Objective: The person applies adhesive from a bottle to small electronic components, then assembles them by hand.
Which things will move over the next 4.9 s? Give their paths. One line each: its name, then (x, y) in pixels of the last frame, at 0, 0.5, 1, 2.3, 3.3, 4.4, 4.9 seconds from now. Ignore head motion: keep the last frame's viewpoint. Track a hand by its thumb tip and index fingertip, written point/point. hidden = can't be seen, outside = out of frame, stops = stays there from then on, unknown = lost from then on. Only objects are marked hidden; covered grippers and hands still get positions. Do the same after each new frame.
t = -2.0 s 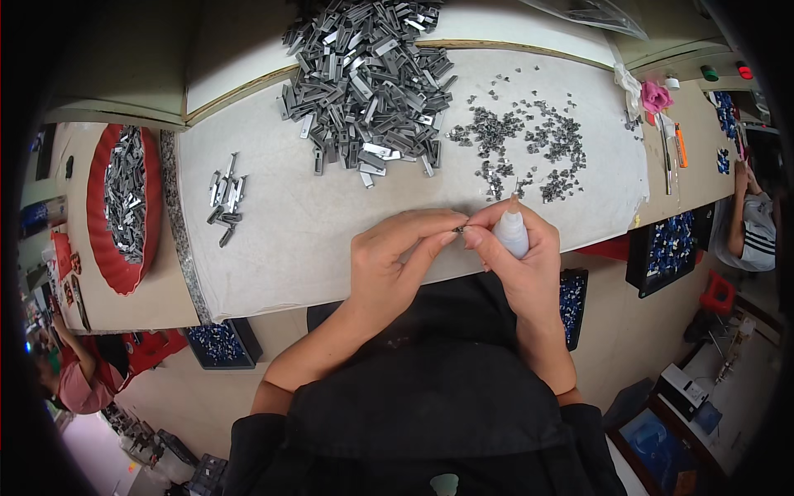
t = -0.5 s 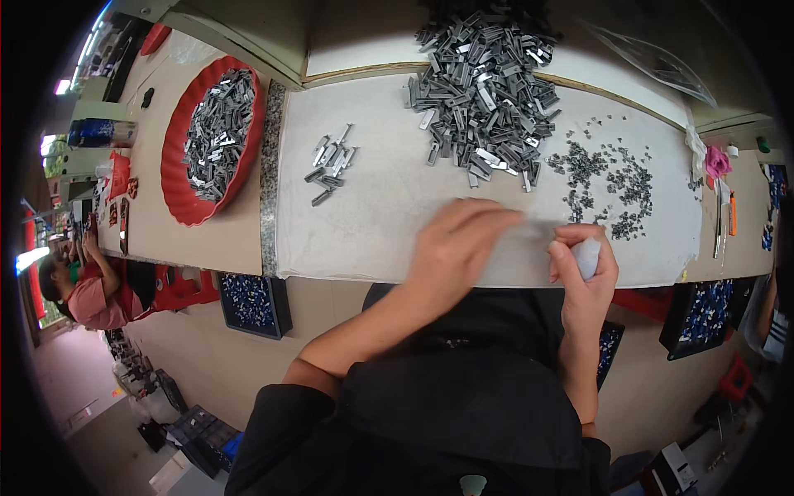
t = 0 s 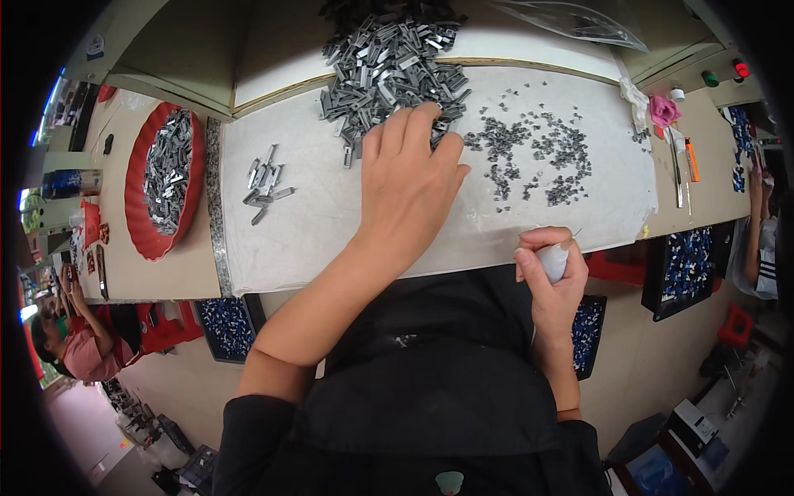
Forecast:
translucent glue bottle: (553, 259) (567, 264) (572, 245) (544, 279) (600, 167) stops
left hand: (457, 167)/(453, 153) (443, 158)/(443, 151) (467, 221)/(474, 190) (465, 225)/(478, 207) (464, 228)/(475, 211) stops
right hand: (516, 250)/(524, 238) (538, 261)/(549, 238) (558, 257)/(569, 214) (507, 297)/(555, 271) (585, 165)/(589, 159) stops

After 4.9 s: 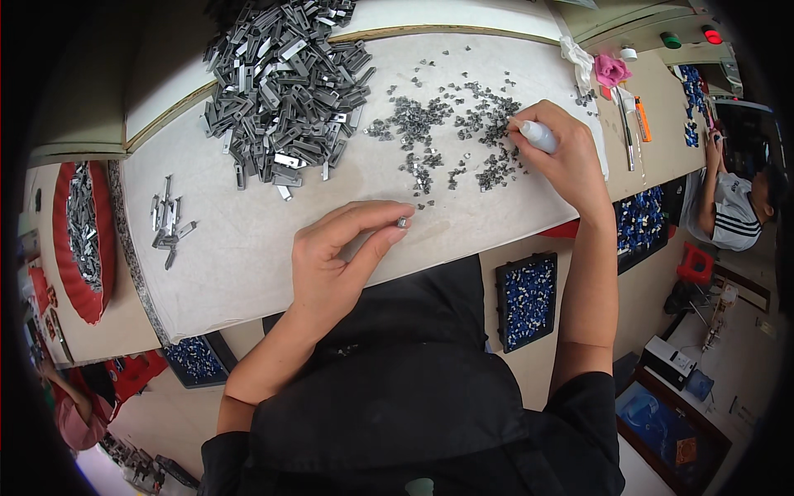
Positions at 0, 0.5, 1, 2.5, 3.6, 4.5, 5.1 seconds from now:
translucent glue bottle: (538, 135) (533, 131) (477, 230) (464, 233) (456, 222) (455, 226) (473, 225)
gray metal bar: (398, 223) (401, 223) (403, 229) (397, 225) (386, 221) (391, 223) (275, 223)
tiny gray metal piece: hidden hidden (418, 225) (410, 219) (400, 217) (405, 216) hidden
left hand: (387, 232)/(401, 212) (391, 231)/(402, 210) (402, 233)/(409, 214) (390, 227)/(400, 204) (383, 223)/(391, 206) (386, 225)/(391, 208) (236, 224)/(228, 212)
right hand: (519, 138)/(524, 123) (514, 136)/(520, 124) (432, 233)/(435, 219) (414, 226)/(421, 216) (407, 219)/(410, 213) (412, 221)/(420, 217) (432, 220)/(436, 203)

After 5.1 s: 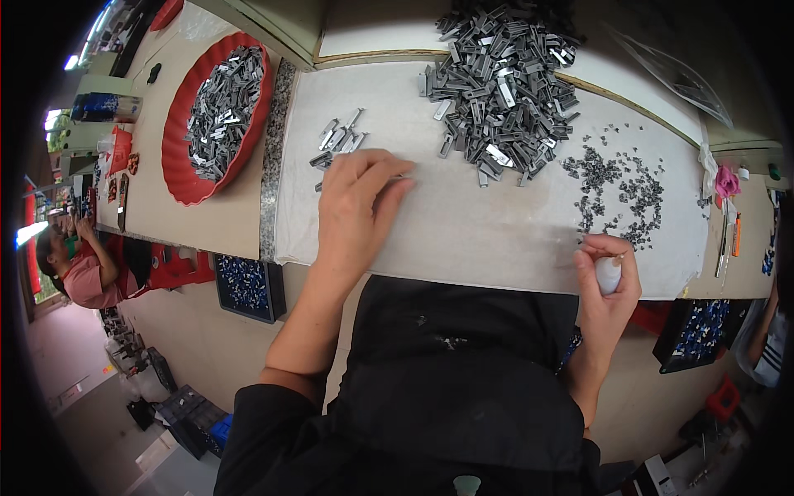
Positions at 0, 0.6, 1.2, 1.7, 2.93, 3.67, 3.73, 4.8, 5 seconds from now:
translucent glue bottle: (608, 273) (611, 281) (606, 279) (603, 274) (612, 322) (669, 269) (668, 261) (648, 239) (641, 233)
gray metal bar: (473, 201) (380, 166) stops
gray metal bar: (447, 146) (500, 187) (565, 274) (557, 250) hidden (552, 246) (552, 247) hidden hidden
left hand: (413, 184)/(413, 170) (495, 195)/(501, 169) (560, 275)/(568, 265) (553, 269)/(570, 250) unknown
right hand: (578, 256)/(588, 243) (595, 288)/(618, 256) (587, 282)/(606, 253) (590, 277)/(606, 252) (575, 332)/(628, 317) (651, 268)/(672, 260) (650, 252)/(665, 244) (634, 233)/(642, 227) (628, 233)/(636, 222)

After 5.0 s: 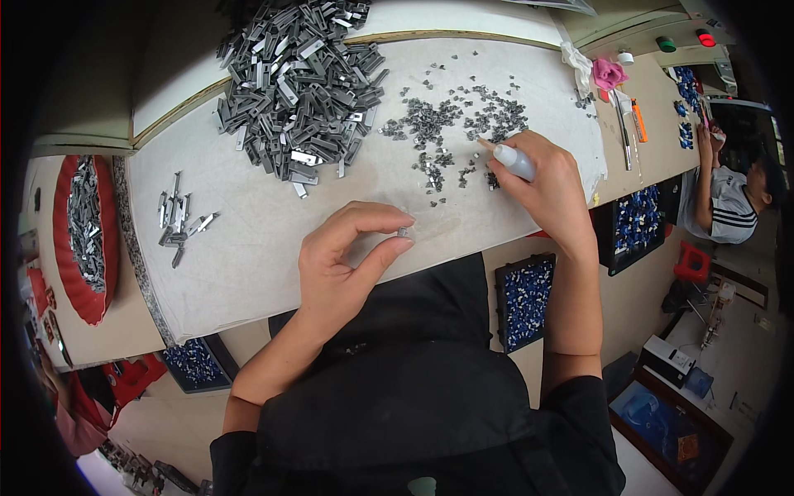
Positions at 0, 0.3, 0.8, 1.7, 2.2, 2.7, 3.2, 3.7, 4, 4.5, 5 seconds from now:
translucent glue bottle: (515, 161) (523, 163) (509, 160) (476, 227) (470, 217) (472, 225) (463, 214) (463, 220) (459, 217) (510, 230) (508, 242)
gray metal bar: (207, 221) (207, 221) (207, 221) (207, 221) (207, 221) (207, 221) (207, 221) (207, 221) (207, 221) (228, 221) (224, 223)
gray metal bar: hidden (403, 234) (402, 231) (420, 232) (419, 231) (406, 217) (407, 225) (408, 220) (411, 221) (301, 215) (206, 214)
tiny gray metal piece: hidden hidden hidden (423, 231) (419, 231) (411, 217) (411, 224) (414, 221) (413, 222) hidden hidden
right hand: (499, 167)/(505, 152) (505, 167)/(509, 151) (502, 168)/(506, 150) (440, 236)/(437, 219) (431, 231)/(434, 222) (423, 228)/(429, 219) (420, 222)/(420, 221) (423, 221)/(427, 214) (422, 224)/(425, 218) (470, 228)/(477, 215) (470, 243)/(476, 228)

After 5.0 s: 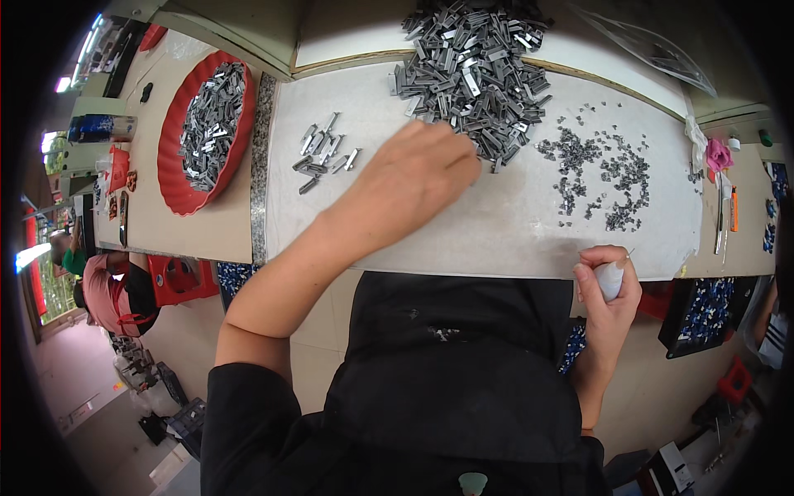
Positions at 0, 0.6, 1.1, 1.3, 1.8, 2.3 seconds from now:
translucent glue bottle: (608, 279) (604, 271) (628, 296) (610, 303) (595, 305) (602, 306)
gray metal bar: hidden (533, 218) (528, 230) (530, 234) stops
left hand: (453, 181)/(463, 174) (526, 226)/(535, 211) (520, 239)/(532, 220) stops
right hand: (577, 270)/(586, 258) (596, 281)/(608, 242) (612, 307)/(641, 282) (577, 315)/(621, 295) (558, 315)/(607, 296) (566, 318)/(614, 298)

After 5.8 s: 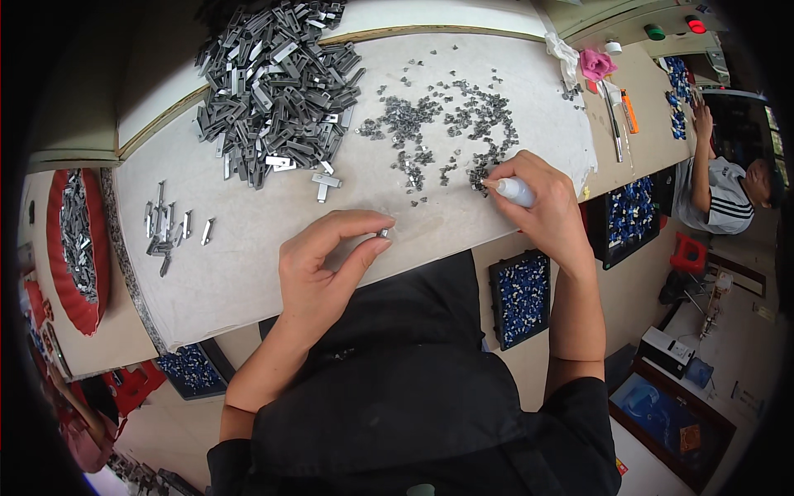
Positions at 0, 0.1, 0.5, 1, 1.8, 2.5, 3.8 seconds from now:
translucent glue bottle: (515, 191) (515, 191) (516, 192) (459, 228) (456, 227) (456, 235) (447, 249)
gray metal bar: hidden (380, 234) (380, 233) (393, 233) (398, 234) (387, 224) (383, 224)

